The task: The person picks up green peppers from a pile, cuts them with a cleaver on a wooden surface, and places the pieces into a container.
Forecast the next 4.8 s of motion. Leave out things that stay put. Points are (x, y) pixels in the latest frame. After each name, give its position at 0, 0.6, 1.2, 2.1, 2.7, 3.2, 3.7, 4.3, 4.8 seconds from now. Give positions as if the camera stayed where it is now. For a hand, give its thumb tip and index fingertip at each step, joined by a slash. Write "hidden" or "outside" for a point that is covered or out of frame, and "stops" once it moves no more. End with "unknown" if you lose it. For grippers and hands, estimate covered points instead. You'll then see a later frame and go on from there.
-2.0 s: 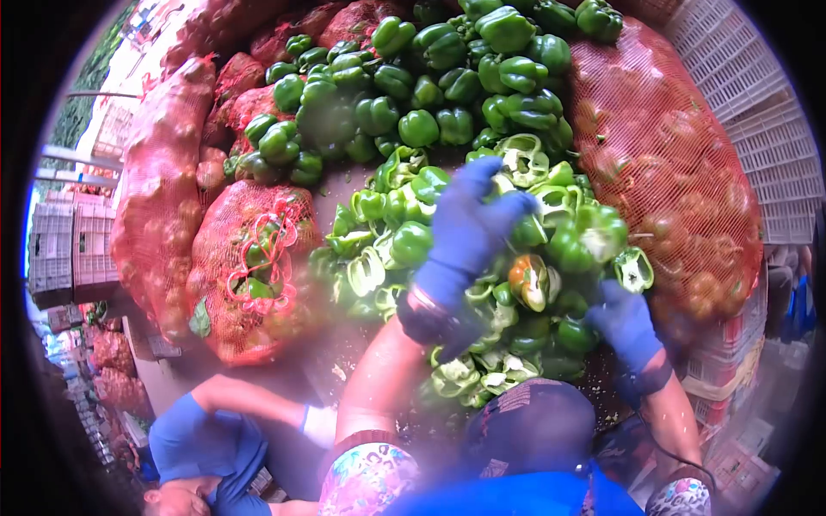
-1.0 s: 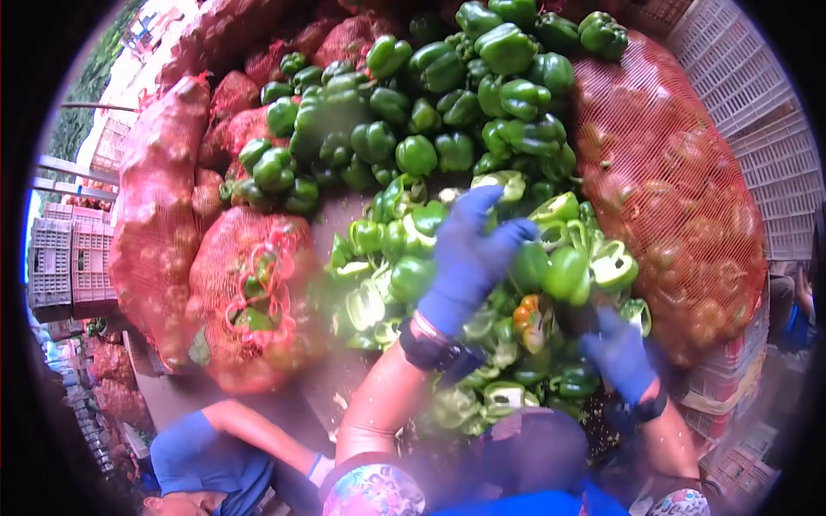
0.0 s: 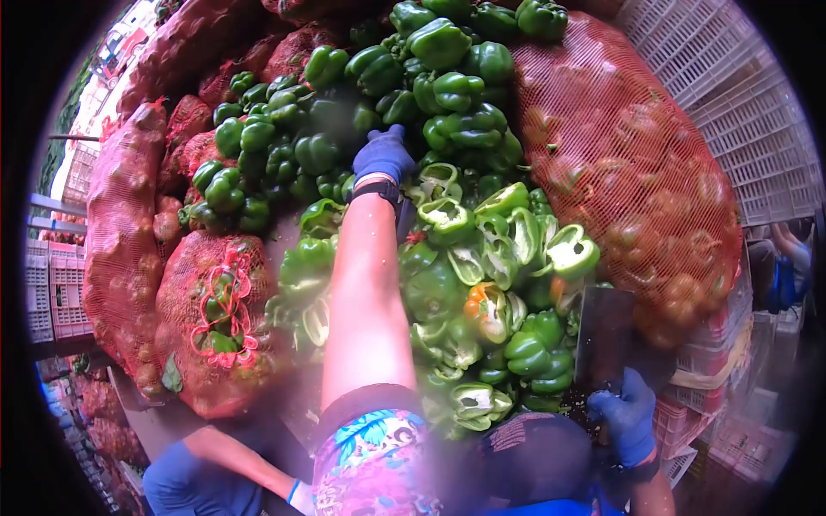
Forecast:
cleaver with wooden handle: (604, 338) (688, 199) (589, 328) (586, 324) (558, 301) (553, 288) (655, 273) (612, 322) (564, 291)
round green pepper: (369, 169) (405, 183) hidden hidden hidden hidden hidden hidden hidden
lobed green pepper: (457, 92) (457, 92) (457, 92) (457, 92) (468, 89) (523, 242) hidden hidden hidden
long green pepper: (470, 128) (470, 128) (470, 128) (470, 128) (470, 128) (470, 128) (490, 99) hidden hidden
left hand: (408, 166)/(398, 133) (434, 221)/(377, 155) (390, 178)/(389, 160) (411, 162)/(386, 152) (475, 64)/(445, 70) (485, 170)/(440, 133) (512, 125)/(478, 79) (464, 122)/(432, 128) (512, 176)/(467, 146)
right hand: (601, 396)/(601, 384) (641, 298)/(653, 271) (590, 387)/(590, 375) (582, 383)/(586, 370) (569, 359)/(569, 336) (566, 317)/(571, 310) (647, 341)/(648, 323) (613, 377)/(612, 361) (578, 310)/(580, 298)

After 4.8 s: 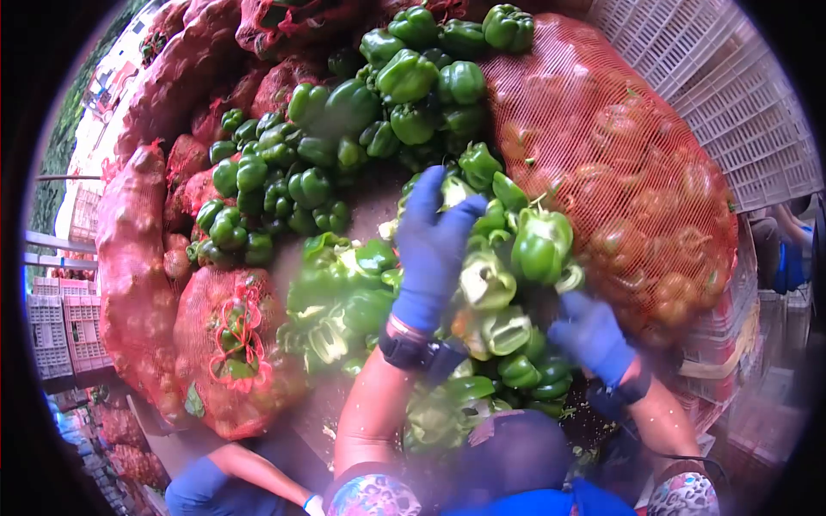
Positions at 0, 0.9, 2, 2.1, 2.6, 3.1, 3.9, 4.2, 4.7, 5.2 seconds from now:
cleaver with wooden handle: (547, 304) (568, 289) (617, 273) (663, 209) (602, 333) (536, 257) (567, 286) (608, 332) (606, 310) (576, 303)
glossy green pepper: (462, 83) (462, 83) (462, 83) (462, 83) (462, 83) (462, 83) (462, 83) (468, 132) (429, 213) hidden
left hand: (482, 204)/(441, 176) (436, 130)/(387, 121) (403, 168)/(394, 158) (412, 180)/(396, 153) (452, 166)/(431, 142) (532, 197)/(458, 129) (506, 197)/(459, 148) (484, 139)/(457, 126) (436, 228)/(406, 200) (444, 184)/(419, 161)
right hand: (561, 322)/(564, 309) (580, 345)/(581, 330) (613, 341)/(613, 323) (639, 290)/(643, 277) (604, 388)/(605, 372) (567, 310)/(565, 294) (584, 334)/(581, 325) (610, 386)/(611, 371) (605, 369)/(606, 356) (585, 360)/(583, 343)

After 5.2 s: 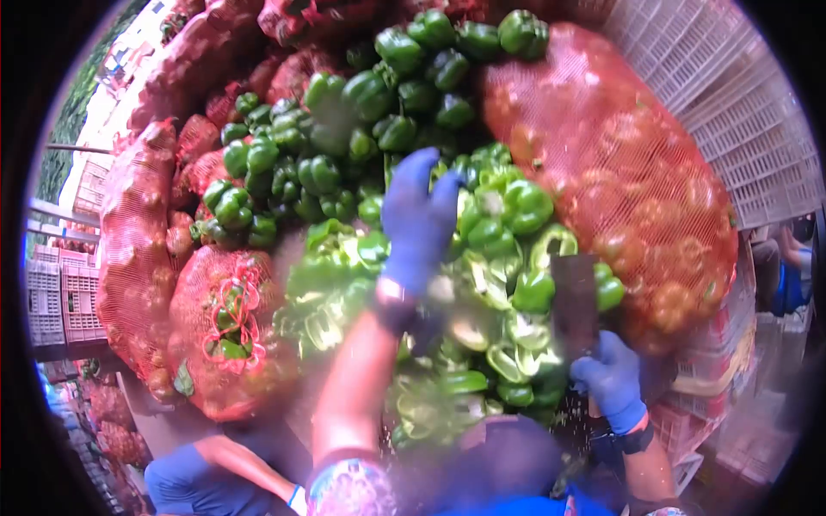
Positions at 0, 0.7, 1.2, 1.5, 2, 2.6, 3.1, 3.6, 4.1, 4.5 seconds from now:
cleaver with wooden handle: (574, 304) (596, 334) (668, 241) (537, 318) (589, 334) (619, 318) (590, 318) (712, 235) (659, 187) (626, 199)
green pepper: hidden hidden (400, 241) (481, 292) hidden hidden hidden hidden hidden hidden
green pepper: hidden hidden hidden hidden hidden (479, 176) (473, 168) (501, 176) hidden hidden
left hand: (453, 177)/(431, 153) (455, 213)/(452, 208) (393, 258)/(358, 188) (417, 251)/(370, 201) (490, 261)/(488, 255) (467, 257)/(448, 208) (481, 183)/(449, 159) (526, 211)/(484, 150) (424, 61)/(380, 25) (434, 66)/(410, 44)
right hand: (581, 361)/(579, 345) (596, 390)/(596, 375) (637, 328)/(644, 309) (551, 365)/(551, 348) (591, 385)/(592, 367) (613, 379)/(614, 363) (588, 380)/(589, 361) (634, 305)/(639, 299) (663, 250)/(656, 237) (637, 256)/(624, 238)

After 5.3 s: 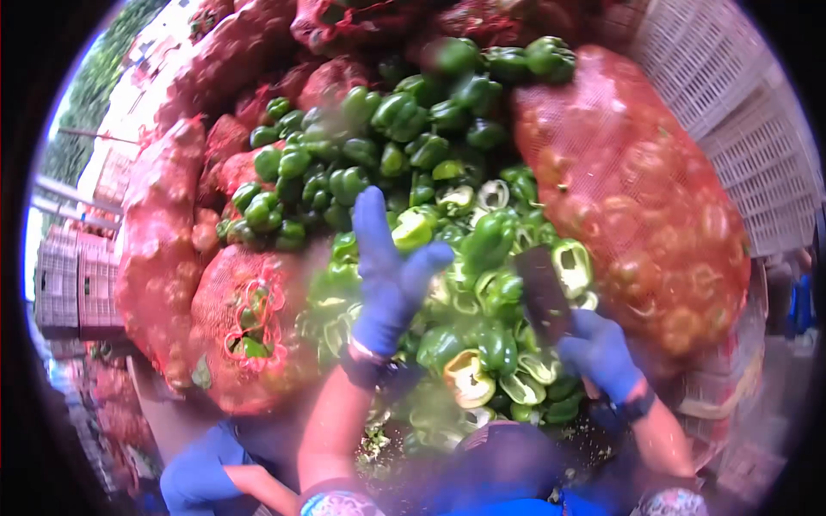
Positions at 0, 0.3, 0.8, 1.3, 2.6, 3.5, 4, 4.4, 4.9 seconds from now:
cleaver with wooden handle: (543, 293) (561, 283) (560, 282) (516, 331) (641, 350) (627, 367) (629, 349) (715, 229) (608, 288)
green pepper: (400, 116) (399, 105) (397, 136) (487, 279) hidden hidden hidden hidden hidden
left hand: (457, 246)/(377, 185) (424, 123)/(383, 90) (415, 142)/(378, 126) (440, 261)/(410, 231) (512, 203)/(493, 183) (462, 140)/(443, 118) (478, 137)/(451, 114) (519, 183)/(491, 156) (377, 182)/(352, 168)
right hand: (566, 342)/(556, 329) (577, 322)/(574, 310) (572, 326)/(570, 309) (535, 352)/(537, 342) (624, 403)/(622, 387) (620, 420)/(621, 395) (617, 408)/(622, 380) (637, 302)/(639, 279) (607, 338)/(607, 315)

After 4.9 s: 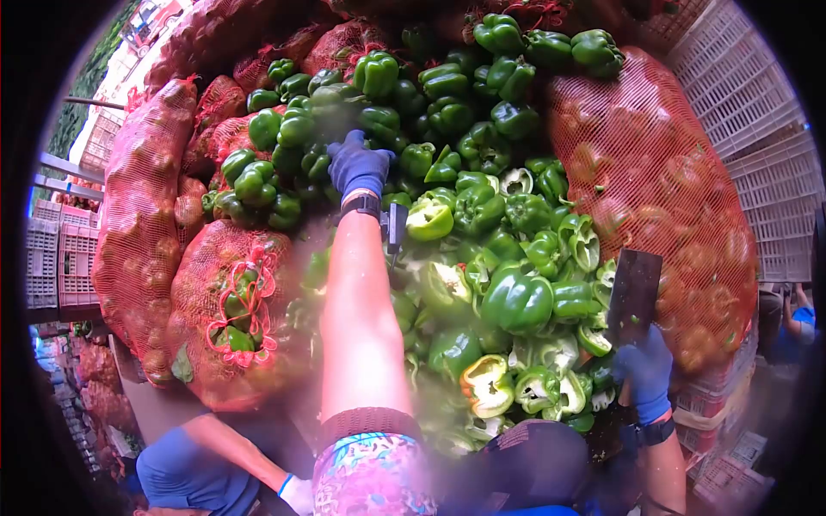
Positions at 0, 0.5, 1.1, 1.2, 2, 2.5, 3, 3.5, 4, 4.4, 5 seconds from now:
cleaver with wooden handle: (634, 299) (565, 304) (690, 253) (690, 252) (656, 314) (771, 272) (677, 254) (691, 268) (715, 253) (653, 272) (702, 218)
green pepper: hidden hidden hidden hidden (528, 161) (571, 153) hidden hidden hidden hidden hidden
left hand: (391, 158)/(362, 140) (543, 234)/(474, 153) (534, 86)/(496, 67) (529, 85)/(504, 76) (518, 161)/(482, 125) (601, 191)/(555, 126) (509, 116)/(489, 78) (517, 137)/(488, 109) (541, 158)/(512, 123) (543, 169)/(491, 130) (611, 68)/(584, 41)
right hand: (628, 351)/(629, 327) (593, 330)/(596, 311) (692, 308)/(685, 285) (690, 306)/(684, 283) (641, 377)/(642, 353) (694, 331)/(696, 319) (676, 309)/(671, 293) (683, 329)/(681, 312) (702, 316)/(698, 299) (661, 339)/(659, 315) (703, 269)/(703, 258)

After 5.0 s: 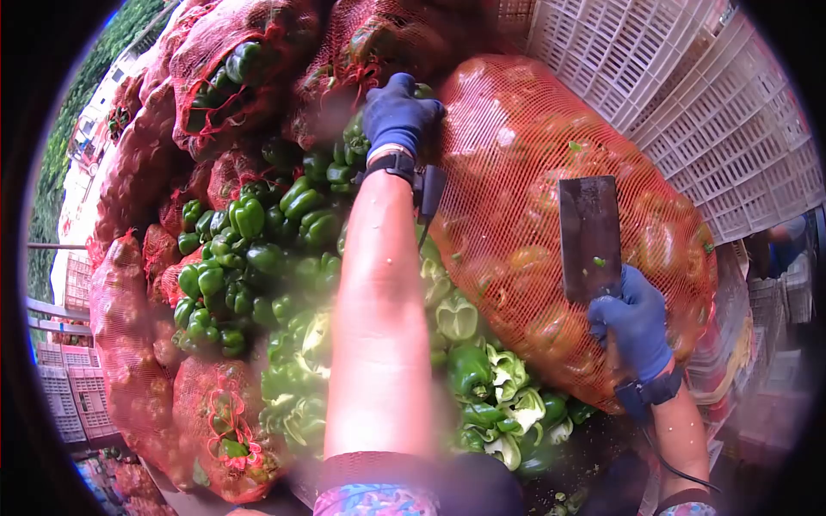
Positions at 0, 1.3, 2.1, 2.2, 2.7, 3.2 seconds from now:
cleaver with wooden handle: (590, 239) (594, 252) (584, 255) (586, 257) (498, 385) (555, 428)
ridged green pepper: (419, 93) (363, 125) (395, 222) (393, 250) (460, 370) hidden
left hand: (441, 107)/(407, 90) (395, 129)/(354, 119) (402, 236)/(373, 198) (403, 275)/(369, 229) (376, 433)/(328, 385) (476, 397)/(462, 357)
right hand: (603, 301)/(602, 287) (606, 318)/(601, 298) (602, 315)/(597, 295) (602, 317)/(598, 300) (508, 435)/(504, 420) (566, 475)/(563, 466)

